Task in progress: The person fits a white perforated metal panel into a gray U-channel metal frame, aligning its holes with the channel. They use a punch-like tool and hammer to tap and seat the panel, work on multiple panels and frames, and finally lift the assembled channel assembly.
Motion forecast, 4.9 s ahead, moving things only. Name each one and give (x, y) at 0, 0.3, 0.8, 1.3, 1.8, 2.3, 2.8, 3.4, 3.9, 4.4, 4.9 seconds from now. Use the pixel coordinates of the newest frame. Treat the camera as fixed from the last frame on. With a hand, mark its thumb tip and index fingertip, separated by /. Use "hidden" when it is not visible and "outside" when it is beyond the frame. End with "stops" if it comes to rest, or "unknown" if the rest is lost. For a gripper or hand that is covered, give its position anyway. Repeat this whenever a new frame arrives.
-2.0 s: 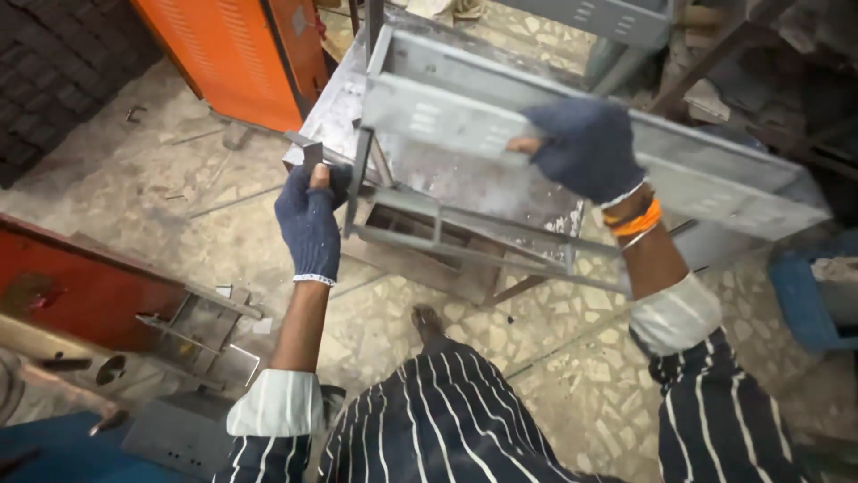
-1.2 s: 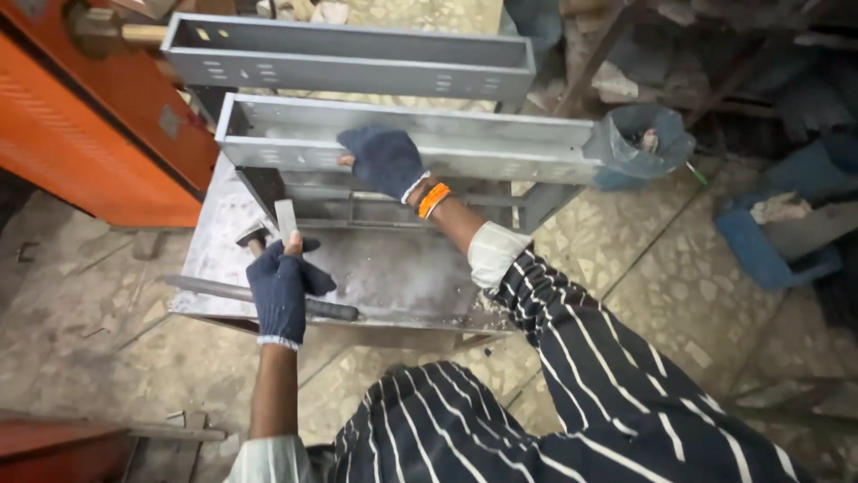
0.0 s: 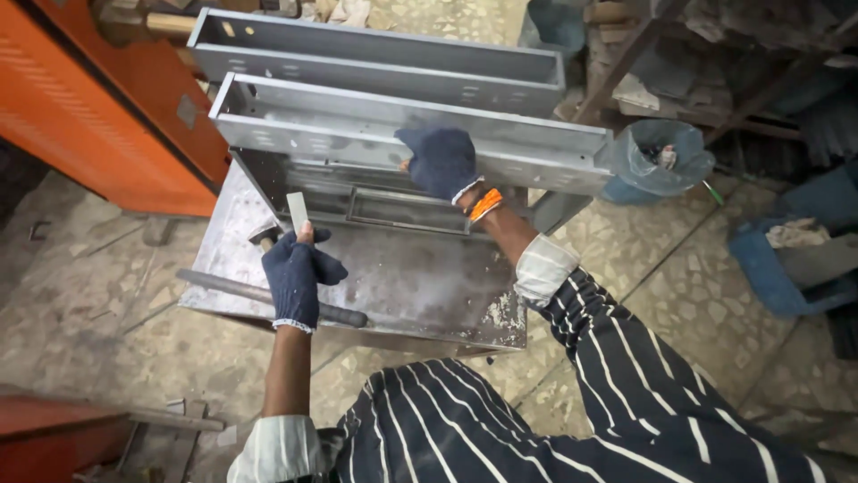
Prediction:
gray metal frame with crossbars: (406, 158) (388, 153) (372, 138) (370, 136) (368, 141) (373, 138) (382, 141) stops
small flat metal strip: (298, 212) (294, 213) (312, 214) (309, 212) (308, 215) (288, 236) (235, 300) outside outside outside hidden
left hand: (305, 224)/(326, 237) (301, 227)/(322, 239) (317, 224)/(336, 238) (316, 223)/(333, 226) (316, 227)/(323, 213) (304, 246)/(305, 232) (246, 298)/(259, 293) outside outside outside outside
right hand: (398, 168)/(397, 137) (378, 166)/(374, 136) (360, 151)/(356, 120) (358, 145)/(355, 102) (368, 147)/(367, 120) (359, 142)/(360, 104) (280, 212)/(274, 199) outside outside outside outside

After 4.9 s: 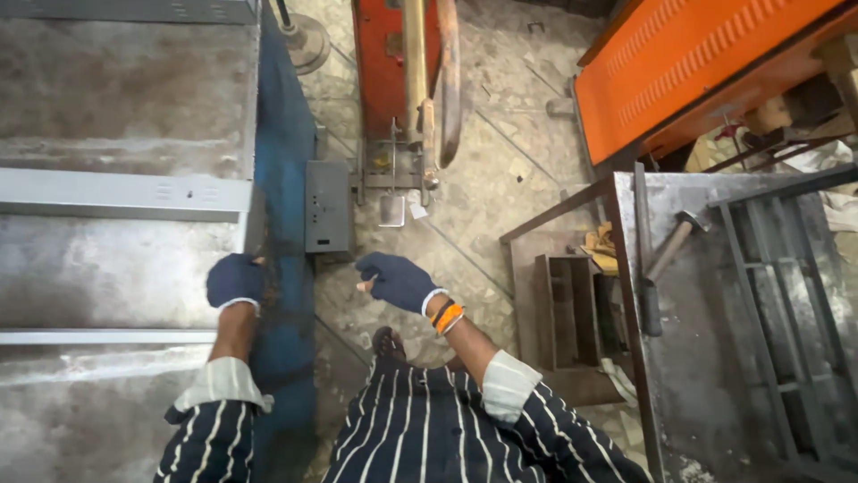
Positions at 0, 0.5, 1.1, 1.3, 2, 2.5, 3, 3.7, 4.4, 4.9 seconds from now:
gray metal frame with keyhole panel: (121, 262) (297, 287) (558, 312) (575, 323) (484, 295) (461, 295) (457, 295) (469, 292) (468, 287) (473, 270)
small flat metal strip: hidden hidden (535, 287) (541, 301) (446, 256) (434, 260) (428, 258) (439, 254) (440, 256) (446, 280)
left hand: (262, 260)/(253, 266) (468, 269)/(462, 271) (547, 292)/(539, 307) (551, 309)/(548, 324) (459, 264)/(461, 276) (447, 266)/(448, 279) (441, 267)/(444, 280) (451, 263)/(454, 277) (452, 265)/(455, 277) (456, 274)/(454, 292)
right hand: (360, 288)/(361, 270) (452, 252)/(435, 241) (546, 263)/(523, 250) (546, 276)/(525, 261) (477, 238)/(459, 232) (611, 208)/(592, 184) (583, 179)/(574, 151) (592, 194)/(590, 168) (584, 204)/(594, 146) (446, 226)/(501, 173)

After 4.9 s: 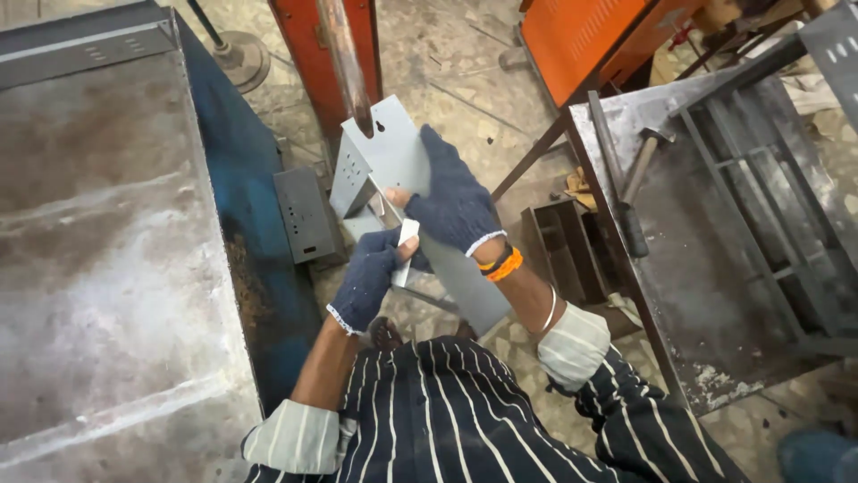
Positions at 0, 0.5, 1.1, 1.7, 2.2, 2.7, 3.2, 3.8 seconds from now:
small flat metal strip: (406, 247) (338, 200) (330, 149) (327, 143) (369, 186) (375, 186) (336, 175) (327, 146)
left hand: (413, 238)/(418, 257) (349, 206)/(362, 215) (338, 147)/(330, 139) (336, 149)/(326, 148) (368, 191)/(360, 175) (372, 191)/(364, 179) (350, 184)/(342, 174) (332, 147)/(332, 134)
right hand: (391, 192)/(433, 128) (396, 216)/(431, 123) (399, 217)/(434, 120) (400, 216)/(432, 122) (395, 209)/(426, 117) (392, 205)/(414, 120) (394, 211)/(410, 120) (398, 213)/(415, 122)

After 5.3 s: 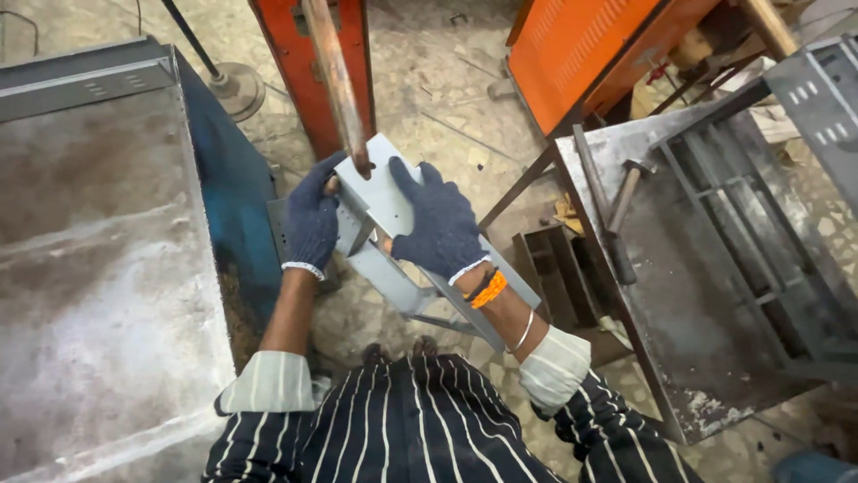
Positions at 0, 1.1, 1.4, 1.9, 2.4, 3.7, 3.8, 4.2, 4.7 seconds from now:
gray metal frame with keyhole panel: (422, 244) (432, 250) (430, 246) (430, 246) (430, 247) (440, 245) (443, 248) (448, 245) (440, 246)
small flat metal strip: (332, 181) (324, 191) (329, 183) (335, 174) (336, 171) (337, 188) (338, 192) (360, 209) (362, 207)
left hand: (332, 180)/(339, 157) (319, 196)/(322, 176) (326, 180)/(329, 160) (342, 167)/(337, 152) (344, 166)/(344, 152) (340, 179)/(335, 163) (339, 179)/(336, 165) (369, 221)/(345, 175) (390, 198)/(346, 171)

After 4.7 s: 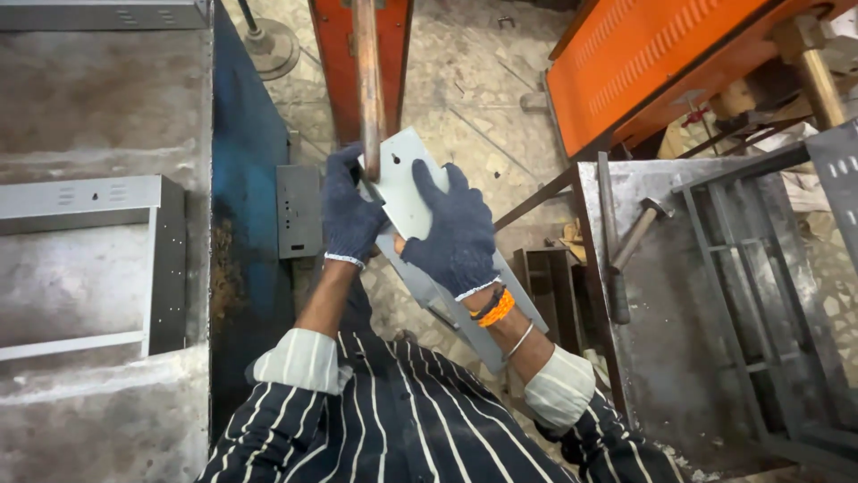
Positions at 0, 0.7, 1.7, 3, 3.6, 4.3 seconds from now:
gray metal frame with keyhole panel: (442, 248) (440, 252) (443, 249) (453, 236) stops
left hand: (403, 188)/(365, 151) (403, 185)/(367, 154) (402, 189)/(367, 158) (397, 199)/(353, 162) stops

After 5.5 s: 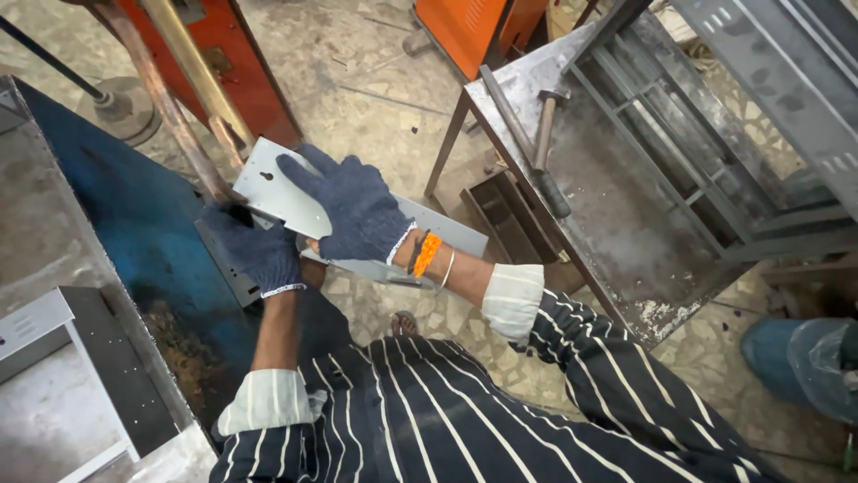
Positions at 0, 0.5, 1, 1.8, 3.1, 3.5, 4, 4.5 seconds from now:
gray metal frame with keyhole panel: (358, 217) (357, 218) (355, 217) (359, 202) (358, 244) (356, 245) (359, 234) (363, 234)
small flat metal strip: (264, 216) (264, 213) (264, 218) (273, 225) (279, 208) (271, 208) (269, 214) (272, 215)
left hand: (280, 210)/(233, 201) (285, 204)/(234, 193) (284, 204)/(235, 198) (294, 207)/(242, 210) (303, 209)/(254, 180) (308, 205)/(249, 180) (305, 213)/(243, 190) (306, 215)/(246, 191)
right hand: (315, 244)/(282, 157) (318, 243)/(281, 159) (319, 240)/(274, 166) (321, 233)/(260, 167) (323, 252)/(299, 169) (324, 250)/(294, 173) (319, 247)/(278, 174) (316, 246)/(283, 173)

